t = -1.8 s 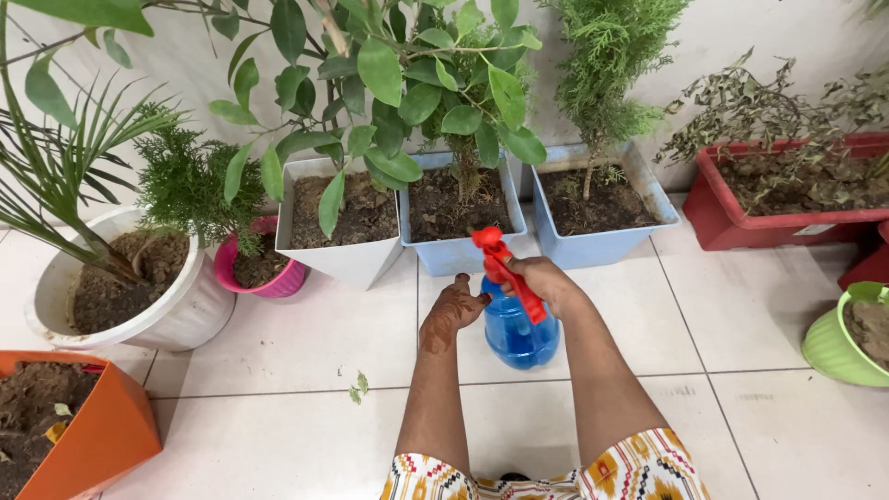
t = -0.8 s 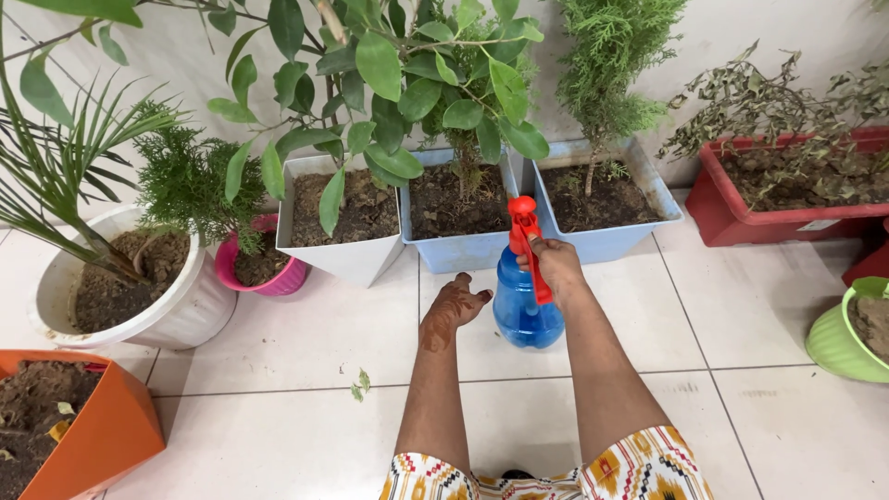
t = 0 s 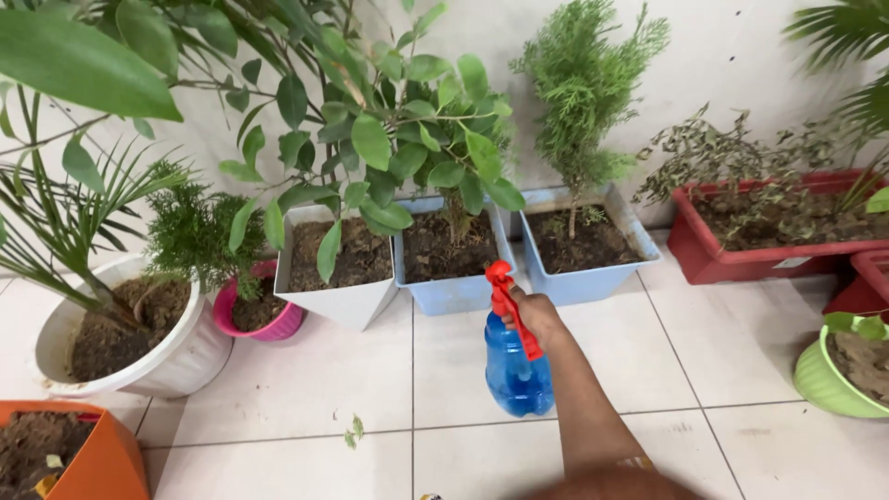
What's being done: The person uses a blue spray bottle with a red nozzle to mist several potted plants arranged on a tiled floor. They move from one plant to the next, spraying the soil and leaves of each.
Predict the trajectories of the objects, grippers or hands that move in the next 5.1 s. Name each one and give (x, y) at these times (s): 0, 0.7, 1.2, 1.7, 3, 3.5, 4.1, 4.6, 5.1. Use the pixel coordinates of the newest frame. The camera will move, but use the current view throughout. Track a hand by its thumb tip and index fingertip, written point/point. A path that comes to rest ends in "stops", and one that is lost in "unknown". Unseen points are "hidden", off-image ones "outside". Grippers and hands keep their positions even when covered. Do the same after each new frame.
blue spray bottle with red nozzle: (515, 350) (520, 360) (525, 359) (491, 338) (498, 310) (500, 324) (511, 332) (521, 354) (505, 337)
left hand: (769, 410)/(781, 398) (806, 480)/(828, 458) (570, 290)/(556, 291) (480, 344)/(444, 305) (476, 340)/(452, 321) stops
right hand: (512, 285)/(503, 308) (511, 290)/(506, 317) (504, 293)/(500, 317) (483, 288)/(472, 303) (509, 267)/(499, 280) (528, 270)/(511, 287) (525, 273)/(512, 290) (521, 289)/(510, 304) (500, 285)/(491, 301)

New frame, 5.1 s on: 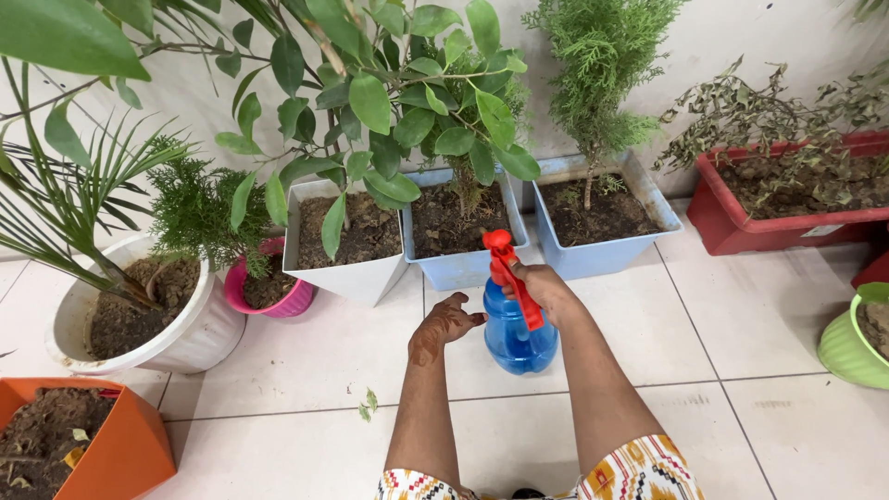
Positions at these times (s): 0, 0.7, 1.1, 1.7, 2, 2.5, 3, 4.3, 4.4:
blue spray bottle with red nozzle: (517, 312) (510, 304) (509, 316) (537, 324) (529, 329) (501, 325) (532, 312) (533, 324) (535, 324)
right hand: (511, 259)/(503, 275) (501, 256)/(495, 271) (491, 270)/(488, 284) (527, 263)/(521, 280) (516, 267)/(511, 286) (485, 277)/(484, 300) (528, 257)/(521, 273) stops

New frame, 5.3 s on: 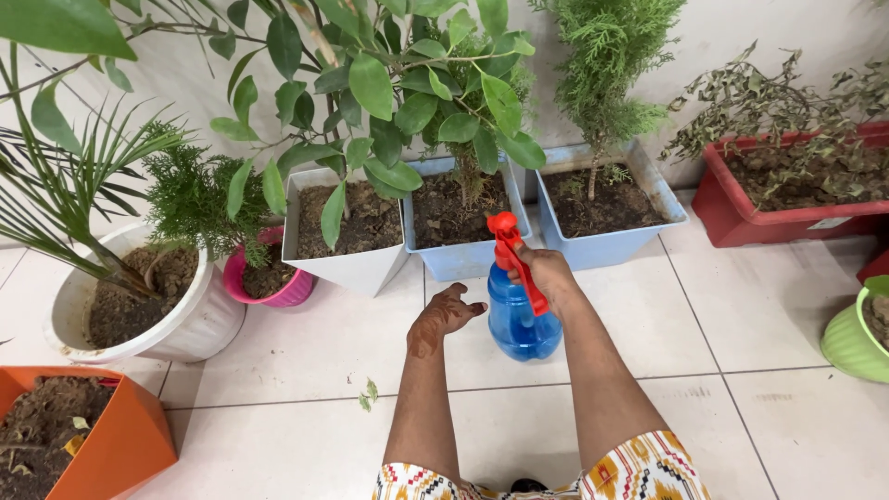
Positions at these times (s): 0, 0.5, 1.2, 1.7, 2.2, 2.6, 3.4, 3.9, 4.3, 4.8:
blue spray bottle with red nozzle: (520, 299) (534, 321) (532, 320) (537, 325) (484, 308) (493, 296) (513, 291) (529, 312) (536, 323) (527, 310)
left hand: (486, 306)/(462, 290) (484, 308)/(459, 291) (485, 306)/(460, 290) (485, 308)/(460, 291) (492, 325)/(451, 268) (480, 293)/(455, 269) (484, 307)/(459, 289) stops
right hand: (518, 243)/(511, 261) (531, 256)/(522, 270) (533, 258)/(523, 269) (533, 260)/(524, 274) (477, 262)/(468, 279) (494, 250)/(485, 255) (528, 241)/(516, 248) (535, 253)/(524, 259) (533, 262)/(524, 270) (529, 254)/(519, 262)

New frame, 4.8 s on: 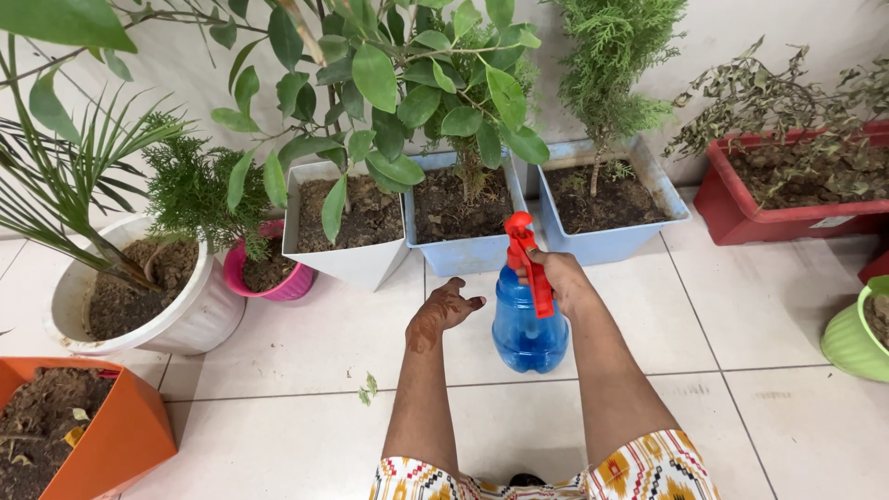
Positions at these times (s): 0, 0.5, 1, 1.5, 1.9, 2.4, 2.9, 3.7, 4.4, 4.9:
blue spray bottle with red nozzle: (528, 306) (520, 308) (539, 313) (534, 317) (541, 316) (512, 299) (544, 306) (512, 285) (537, 281) (549, 289)
left hand: (484, 300)/(459, 284) (484, 301)/(459, 282) (485, 298)/(460, 282) (486, 298)/(460, 280) (486, 298)/(460, 281) (487, 300)/(456, 277) (489, 299)/(460, 278) (510, 310)/(471, 279) (534, 300)/(513, 282) (539, 240)/(551, 266)
right hand: (531, 250)/(521, 258) (514, 256)/(507, 264) (526, 254)/(520, 267) (518, 257)/(512, 273) (521, 259)/(517, 275) (498, 258)/(492, 266) (530, 250)/(529, 265) (500, 244)/(495, 251) (530, 238)/(526, 246) (547, 229)/(542, 252)

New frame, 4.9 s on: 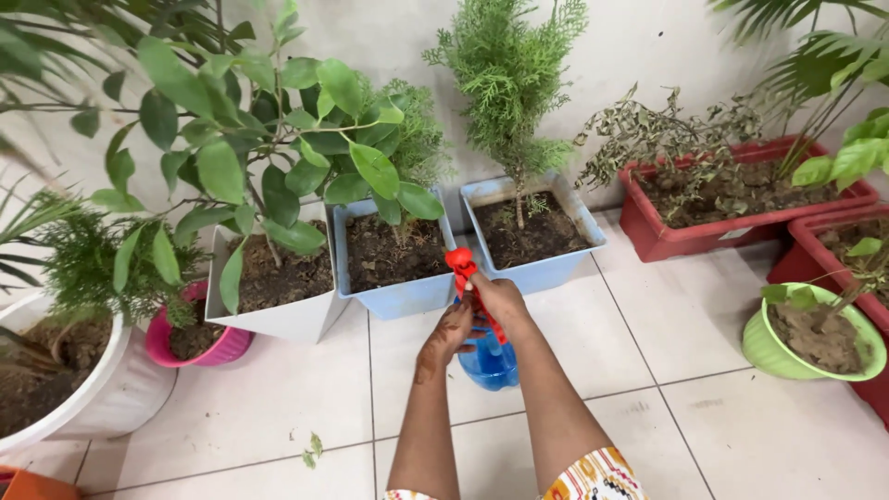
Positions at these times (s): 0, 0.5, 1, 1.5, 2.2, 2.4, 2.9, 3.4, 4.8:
blue spray bottle with red nozzle: (483, 331) (506, 334) (541, 351) (573, 336) (580, 341) (582, 340) (563, 324) (533, 308) (547, 303)
left hand: (467, 286)/(485, 308) (521, 295)/(527, 294) (548, 309)/(559, 313) (545, 303)/(555, 302) (569, 291)/(578, 308) (572, 291)/(579, 313) (575, 285)/(584, 298) (578, 276)/(547, 277) (611, 315)/(566, 284)
right hand: (474, 275)/(474, 296) (505, 286)/(512, 307) (543, 291)/(546, 320) (540, 288)/(547, 310) (560, 287)/(566, 311) (564, 290)/(572, 313) (566, 284)/(568, 299) (553, 263)/(549, 294) (560, 258)/(551, 283)

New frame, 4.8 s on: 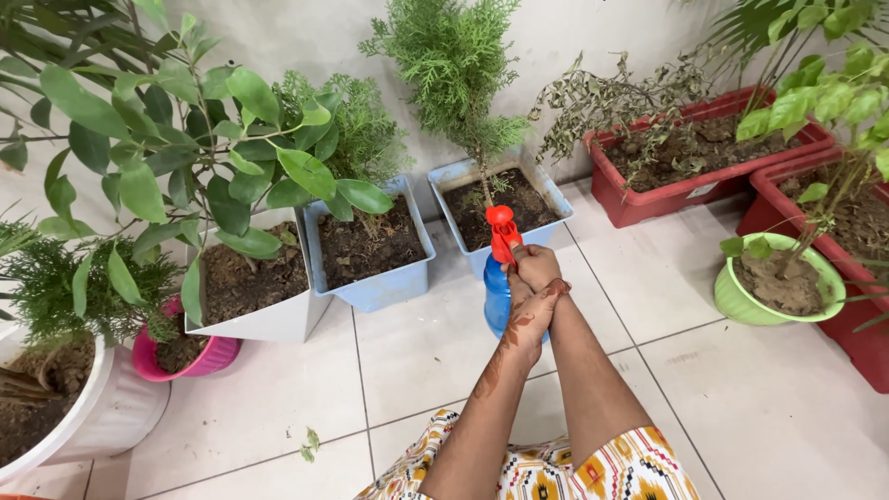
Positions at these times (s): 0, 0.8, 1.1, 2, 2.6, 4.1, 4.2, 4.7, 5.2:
blue spray bottle with red nozzle: (506, 281) (521, 276) (525, 277) (560, 300) (574, 311) (548, 291) (547, 288) (534, 279) (531, 278)
left hand: (562, 286)/(521, 260) (570, 289)/(533, 254) (572, 288)/(544, 252) (577, 291)/(552, 266) (581, 291)/(561, 275) (583, 285)/(552, 262) (582, 286)/(554, 261) (574, 283)/(544, 257) (566, 278)/(540, 263)
right hand: (516, 235)/(511, 260) (536, 233)/(529, 251) (544, 230)/(536, 253) (550, 244)/(553, 266) (557, 252)/(563, 272) (549, 243)/(548, 266) (548, 241)/(545, 265) (536, 242)/(533, 257) (536, 243)/(532, 259)

